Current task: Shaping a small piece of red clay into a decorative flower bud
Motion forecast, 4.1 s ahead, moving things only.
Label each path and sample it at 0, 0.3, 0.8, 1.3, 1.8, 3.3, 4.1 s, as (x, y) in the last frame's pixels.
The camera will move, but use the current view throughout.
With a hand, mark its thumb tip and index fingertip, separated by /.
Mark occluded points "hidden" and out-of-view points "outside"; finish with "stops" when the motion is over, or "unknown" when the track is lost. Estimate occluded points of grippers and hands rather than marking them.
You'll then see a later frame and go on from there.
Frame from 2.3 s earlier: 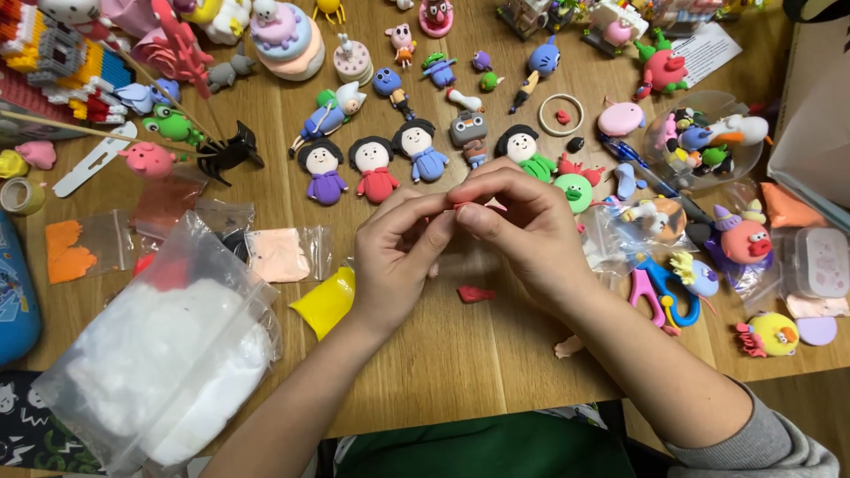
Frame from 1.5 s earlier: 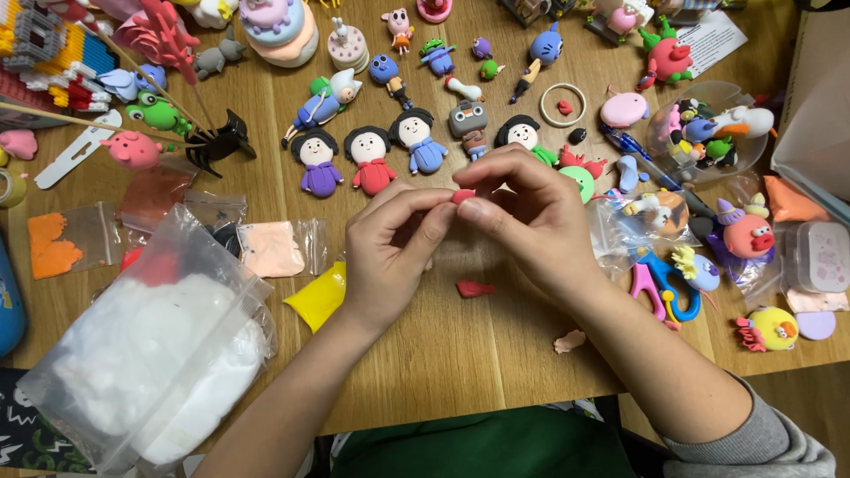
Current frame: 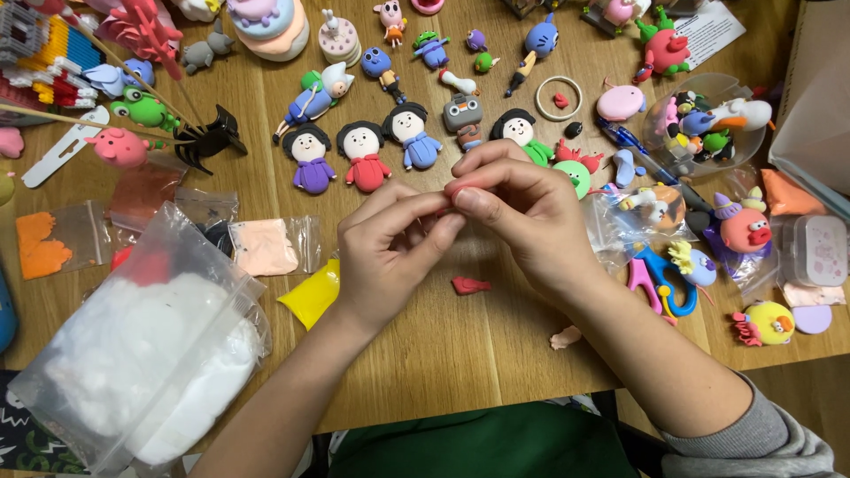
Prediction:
flat red clay petal: (453, 195) (453, 204) (445, 213) (448, 201) (448, 202) (461, 204) hidden
left hand: (459, 217)/(457, 202) (451, 210)/(458, 195) (456, 229)/(460, 206) (444, 212)/(447, 204) (434, 207)/(442, 207) (433, 236)/(451, 196) (434, 221)/(439, 209)
right hand: (461, 194)/(455, 186) (453, 216)/(447, 178) (452, 215)/(447, 199) (450, 212)/(448, 186) (462, 199)/(454, 181) (468, 209)/(467, 191) (460, 210)/(462, 188)

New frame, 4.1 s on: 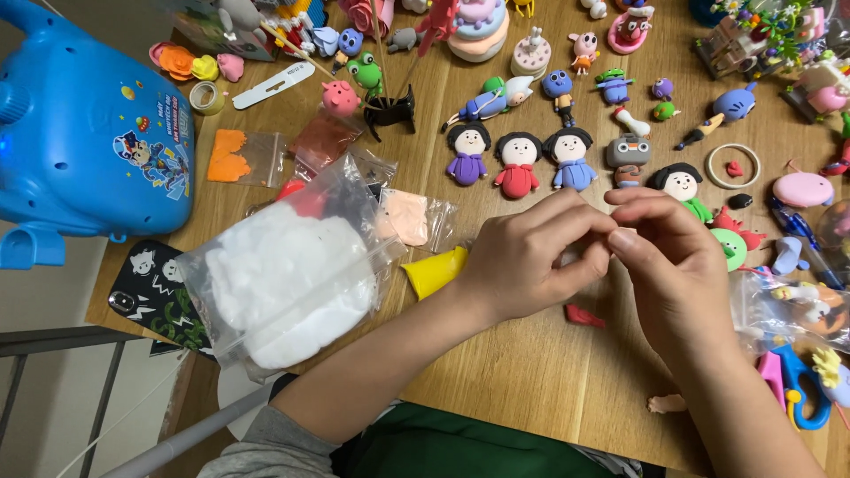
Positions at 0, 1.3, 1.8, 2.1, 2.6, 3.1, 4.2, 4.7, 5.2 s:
left hand: (599, 242)/(608, 233) (618, 247)/(626, 222) (608, 237)/(609, 239) (612, 239)/(619, 226) (612, 248)/(625, 217) (617, 254)/(633, 230) (613, 251)/(620, 229) (619, 258)/(632, 232) (630, 264)/(626, 251)
right hand: (616, 240)/(624, 220) (627, 227)/(625, 214) (624, 235)/(626, 226) (627, 231)/(627, 227) (628, 230)/(630, 220) (629, 222)/(638, 193) (616, 239)/(619, 225) (623, 227)/(624, 202) (627, 232)/(617, 231)

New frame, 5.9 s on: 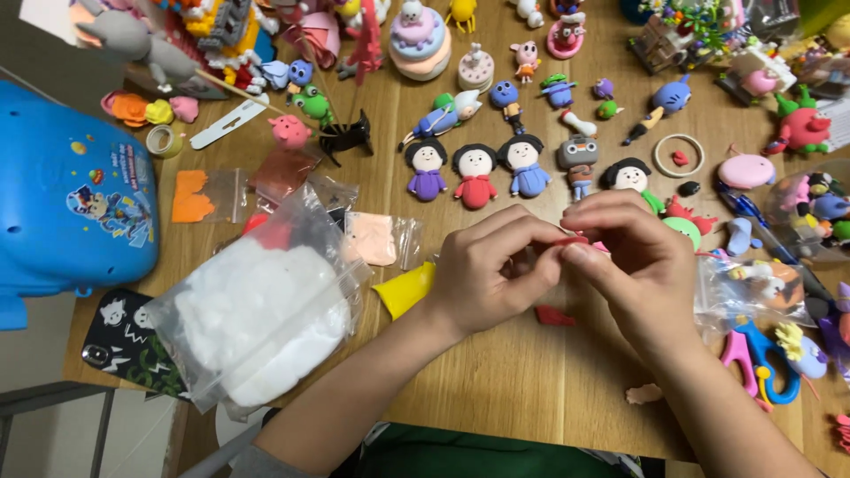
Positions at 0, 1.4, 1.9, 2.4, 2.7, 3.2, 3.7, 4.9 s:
left hand: (558, 254)/(564, 246) (570, 262)/(577, 225) (556, 236)/(559, 233) (560, 242)/(566, 236) (564, 251)/(565, 242) (566, 249)/(568, 233) (555, 250)/(557, 248) (574, 269)/(581, 251)
right hand: (568, 248)/(571, 227) (577, 237)/(578, 228) (572, 233)/(577, 224) (574, 229)/(576, 227) (565, 236)/(566, 224) (565, 240)/(563, 228) (564, 241)/(569, 233) (577, 231)/(579, 200)

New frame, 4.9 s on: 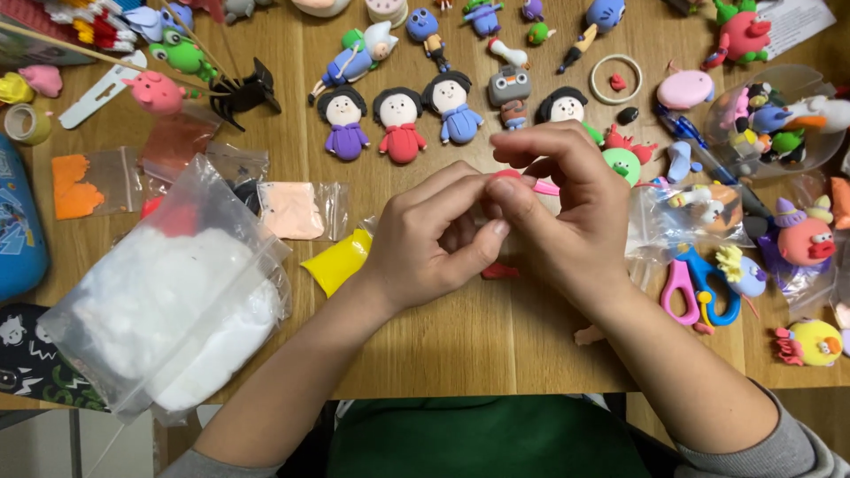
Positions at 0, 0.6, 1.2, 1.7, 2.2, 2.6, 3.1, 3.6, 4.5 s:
flat red clay petal: (506, 177) (506, 182) (486, 193) (488, 175) (498, 173) (490, 184) (483, 171) (500, 180) (497, 181)
left hand: (501, 220)/(508, 199) (501, 203)/(504, 181) (475, 196)/(479, 201) (478, 183)/(488, 198) (497, 200)/(501, 181) (475, 198)/(474, 199) (479, 184)/(491, 174) (490, 205)/(505, 172) (500, 195)/(519, 177)
right hand: (499, 177)/(500, 141) (503, 184)/(500, 170) (493, 190)/(497, 187) (536, 159)/(497, 162) (498, 176)/(499, 168) (484, 187)/(490, 175) (497, 169)/(498, 162) (494, 184)/(494, 174) (525, 140)/(506, 155)

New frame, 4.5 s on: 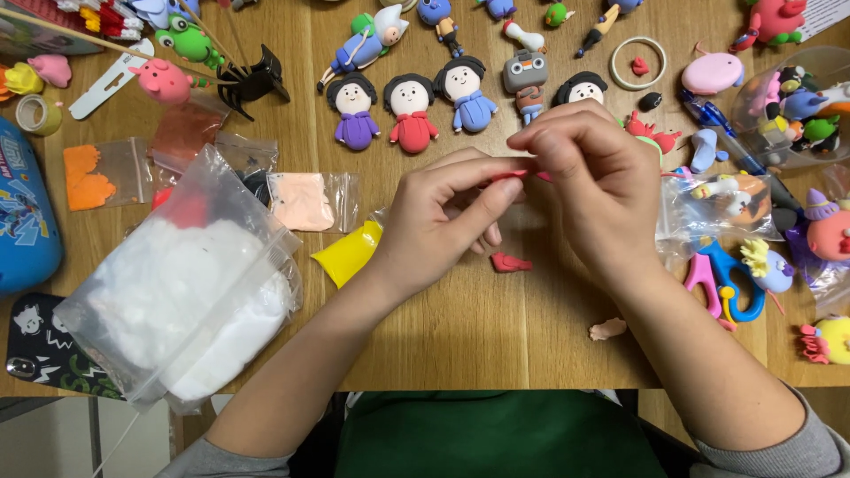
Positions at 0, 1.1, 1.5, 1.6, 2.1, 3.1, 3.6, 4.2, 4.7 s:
flat red clay petal: (511, 174) (496, 156) (505, 161) (503, 155) (514, 163) (509, 172) (501, 167) (511, 165) (597, 126)
left hand: (514, 188)/(534, 170) (498, 173)/(503, 199) (505, 181)/(513, 174) (498, 173)/(510, 171) (515, 204)/(511, 197) (499, 185)/(506, 176) (491, 182)/(496, 172) (506, 206)/(515, 176) (524, 248)/(541, 223)
right hand: (542, 130)/(521, 147) (516, 154)/(508, 138) (519, 153)/(518, 152) (525, 159)/(508, 142) (512, 167)/(512, 154) (498, 183)/(504, 148) (512, 162)/(515, 159) (516, 169)/(515, 149) (618, 100)/(601, 131)

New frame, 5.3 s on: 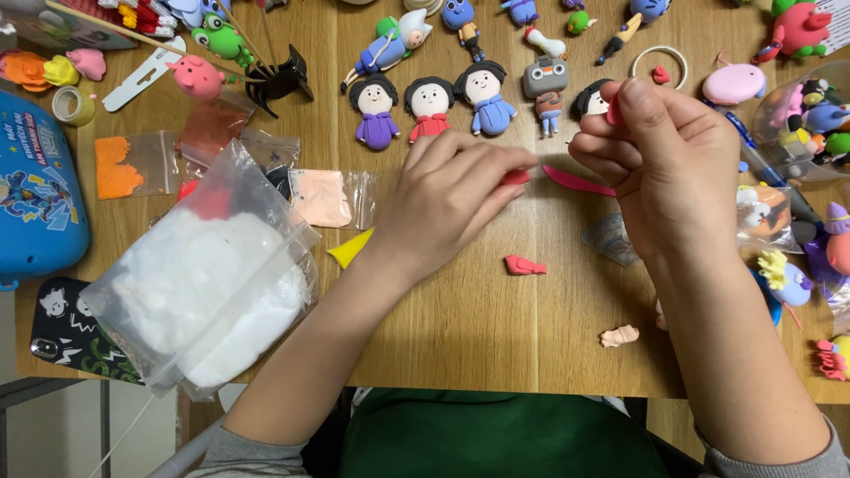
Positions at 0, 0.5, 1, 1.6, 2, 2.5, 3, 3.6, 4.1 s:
flat red clay petal: (614, 110) (577, 134) (524, 196) (517, 209) (507, 215) (499, 224) (489, 227) stops
rolled red clay flower bud: (515, 178) (505, 134) (479, 120) (490, 132) (490, 131) (477, 118) (474, 114) (475, 120) (480, 123)
left hand: (523, 190)/(529, 161) (489, 147)/(481, 105) (482, 140)/(451, 99) (495, 151)/(464, 114) (494, 153)/(459, 109) (473, 137)/(444, 105) (462, 134)/(449, 100) (465, 141)/(460, 96) (481, 148)/(454, 105)
right hand: (632, 85)/(605, 96) (566, 138)/(566, 138) (507, 203)/(515, 189) (501, 216)/(506, 206) (489, 216)/(497, 207) (482, 225)/(487, 218) (471, 228)/(479, 218) (469, 229)/(476, 217) (472, 223)/(477, 214)

